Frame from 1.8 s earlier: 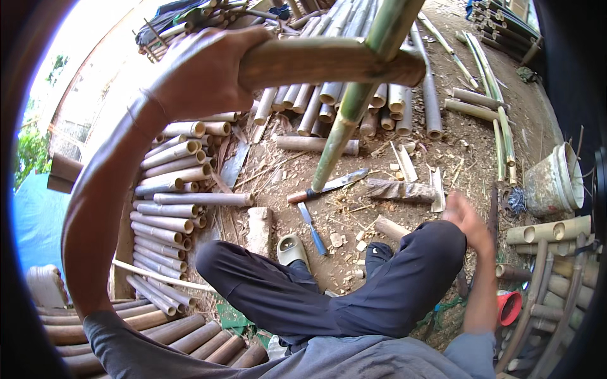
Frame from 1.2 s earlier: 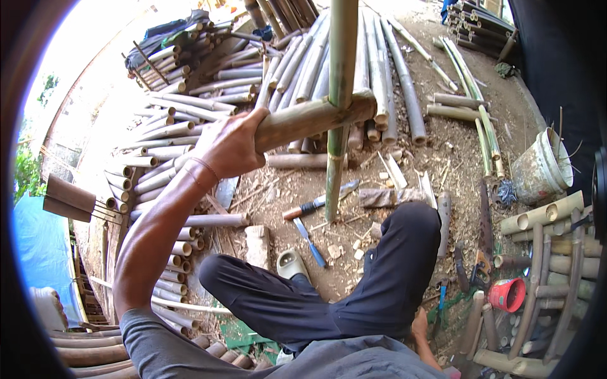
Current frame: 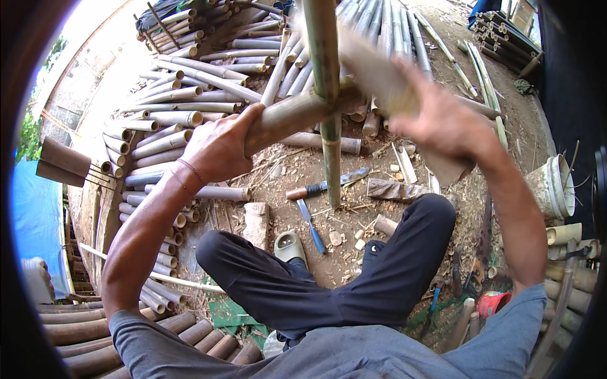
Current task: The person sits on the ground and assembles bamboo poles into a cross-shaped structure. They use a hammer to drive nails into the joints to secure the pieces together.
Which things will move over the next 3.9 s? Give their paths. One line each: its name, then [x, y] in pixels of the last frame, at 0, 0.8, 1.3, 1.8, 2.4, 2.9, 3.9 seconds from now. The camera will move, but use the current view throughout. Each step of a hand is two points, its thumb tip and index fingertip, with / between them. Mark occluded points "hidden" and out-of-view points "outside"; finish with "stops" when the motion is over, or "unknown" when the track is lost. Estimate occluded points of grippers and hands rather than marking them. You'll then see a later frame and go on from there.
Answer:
bamboo cross (green pole through a thick short tube): [324, 102] [319, 114] [312, 122] [319, 121] [316, 128] [301, 140] [231, 204]
thick wooden club mallet: [384, 83] [439, 64] [425, 62] [388, 90] [389, 120] [430, 165] [423, 180]
left hand: [247, 161]/[260, 113] [246, 174]/[257, 123] [243, 182]/[252, 130] [253, 187]/[260, 131] [264, 190]/[263, 135] [206, 21]/[208, 34] [114, 160]/[111, 165]
right hand: [397, 113]/[407, 52] [421, 73]/[435, 14] [403, 95]/[420, 26] [389, 132]/[397, 66] [400, 150]/[408, 97] [434, 208]/[427, 186] [429, 213]/[414, 212]

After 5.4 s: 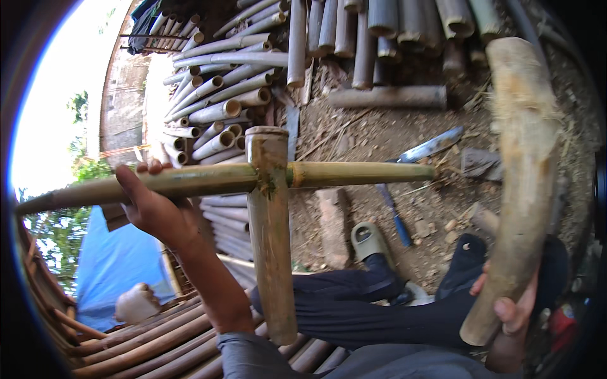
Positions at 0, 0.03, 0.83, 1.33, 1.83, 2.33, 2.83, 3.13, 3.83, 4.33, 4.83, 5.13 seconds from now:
bamboo cross (green pole through a thick short tube): [266, 176] [270, 174] [405, 150] [405, 153] [404, 162] [398, 153] [407, 267] [356, 222] [426, 137] [423, 121] [460, 157] [460, 157]
thick wooden club mallet: [524, 189] [524, 185] [582, 226] [591, 189] [550, 173] [571, 206] [545, 222] stops
left hand: [118, 167]/[138, 166] [112, 164]/[135, 160] [312, 266]/[291, 199] [324, 255]/[311, 192] [335, 260]/[323, 201] [336, 264]/[325, 203] [358, 343]/[252, 206] [105, 322]/[115, 270] [294, 133]/[310, 131] [306, 120]/[320, 122] [408, 177]/[400, 160] [432, 170]/[444, 144]

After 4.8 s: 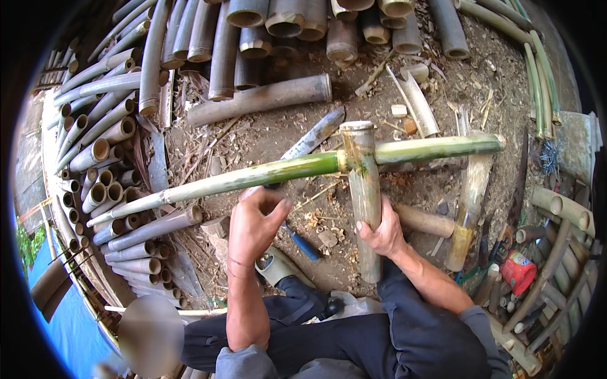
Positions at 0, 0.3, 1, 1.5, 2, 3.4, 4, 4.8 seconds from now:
bamboo cross (green pole through a thick short tube): [353, 158] [352, 157] [354, 155] [356, 154] [365, 161] [372, 125] [369, 141] [369, 149]
short brown bamboo offcut: [424, 221] [424, 221] [424, 221] [429, 224] [429, 239] stops
left hand: [289, 200]/[276, 179] [319, 181]/[330, 146] [323, 178]/[332, 146] [325, 177]/[333, 146] [342, 180]/[346, 153] [347, 144]/[351, 120] [346, 160]/[348, 130] [337, 164]/[341, 130]
right hand: [359, 223]/[371, 191] [353, 225]/[370, 188] [365, 219]/[386, 186] [411, 226]/[439, 207] [362, 231]/[378, 202] [369, 204]/[389, 186] [371, 220]/[390, 204] [392, 263]/[395, 242]

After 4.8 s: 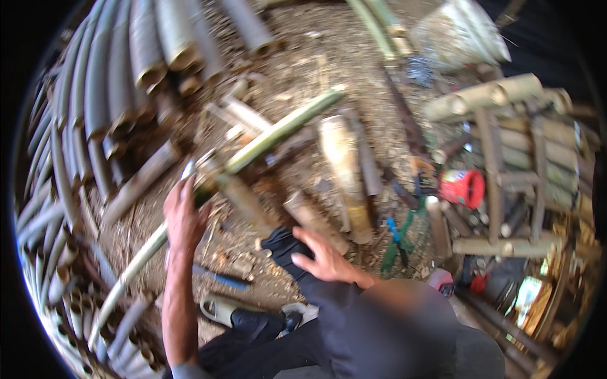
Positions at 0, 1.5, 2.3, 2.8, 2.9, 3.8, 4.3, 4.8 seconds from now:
blue-handled claw hammer: [396, 237] [396, 237] [396, 237] [396, 237] [396, 237] [396, 237] [396, 227] [385, 216]
small metal nail: hidden hidden hidden hidden hidden hidden [246, 238] [236, 222]
left hand: [204, 205]/[190, 178] [218, 307]/[214, 301] [233, 294]/[227, 289] [252, 289]/[247, 283] [257, 287]/[252, 282] [281, 248]/[282, 247] [231, 231]/[229, 226] [254, 208]/[253, 208]
right hand: [297, 259]/[296, 239] [413, 84]/[420, 77] [445, 74]/[443, 74] [458, 68]/[456, 66] [428, 75]/[425, 79] [290, 243]/[288, 253] [401, 240]/[407, 229] [410, 230]/[414, 223]

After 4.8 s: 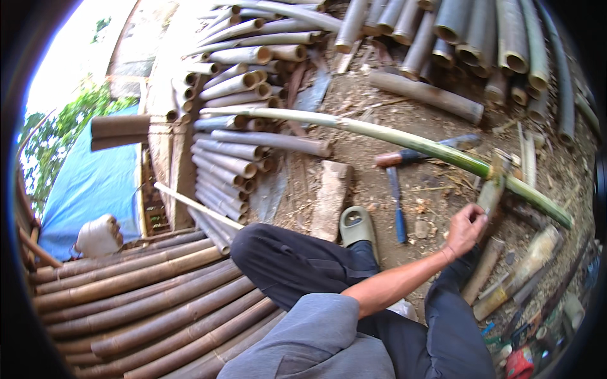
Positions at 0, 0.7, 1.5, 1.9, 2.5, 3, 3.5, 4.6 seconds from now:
blue-handled claw hammer: [496, 320] [530, 285] [502, 228] [505, 219] [515, 248] [515, 245] [504, 221] [527, 240]
small metal nail: [470, 207] [482, 183] [490, 185] [493, 184] [493, 183] [493, 183] [494, 184] [496, 177]
left hand: [484, 216]/[482, 214] [479, 189]/[473, 180] [489, 187]/[485, 179] [488, 188]/[484, 177] [482, 166]/[478, 166] [492, 186]/[488, 182] [491, 187]/[487, 184] [494, 179]/[496, 174]
right hand: [478, 347]/[484, 347] [505, 306]/[509, 298] [497, 237]/[504, 226] [499, 235]/[502, 230] [503, 261]/[498, 256] [500, 258]/[499, 250] [498, 234]/[504, 228] [513, 252]/[508, 247]

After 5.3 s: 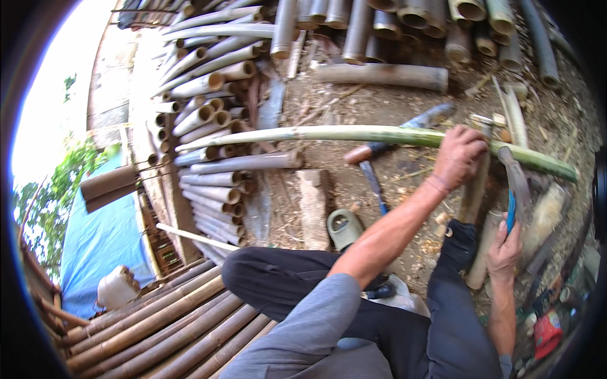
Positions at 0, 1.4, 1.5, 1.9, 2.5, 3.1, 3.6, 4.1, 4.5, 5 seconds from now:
bamboo cross (green pole through a thick short tube): [476, 144] [473, 145] [473, 146] [469, 146] [462, 134] [478, 139] hidden hidden [580, 131] [469, 102]
blue-handled claw hammer: [512, 207] [516, 241] [516, 243] [507, 268] hidden hidden hidden hidden hidden hidden
left hand: [478, 156]/[480, 148] [460, 154]/[454, 145] [459, 154]/[454, 145] [401, 135]/[382, 119] [289, 127]/[300, 123] [292, 132]/[299, 128] [212, 330]/[166, 247] outside [218, 337]/[179, 261] [193, 132]/[216, 101]
right hand: [501, 219]/[504, 209] [504, 256]/[503, 247] [504, 257]/[503, 248] [495, 283]/[508, 273] [459, 196]/[484, 177] [466, 198]/[487, 188] [561, 112]/[583, 114] [584, 157]/[592, 158] [585, 139]/[591, 138] [443, 241]/[484, 175]

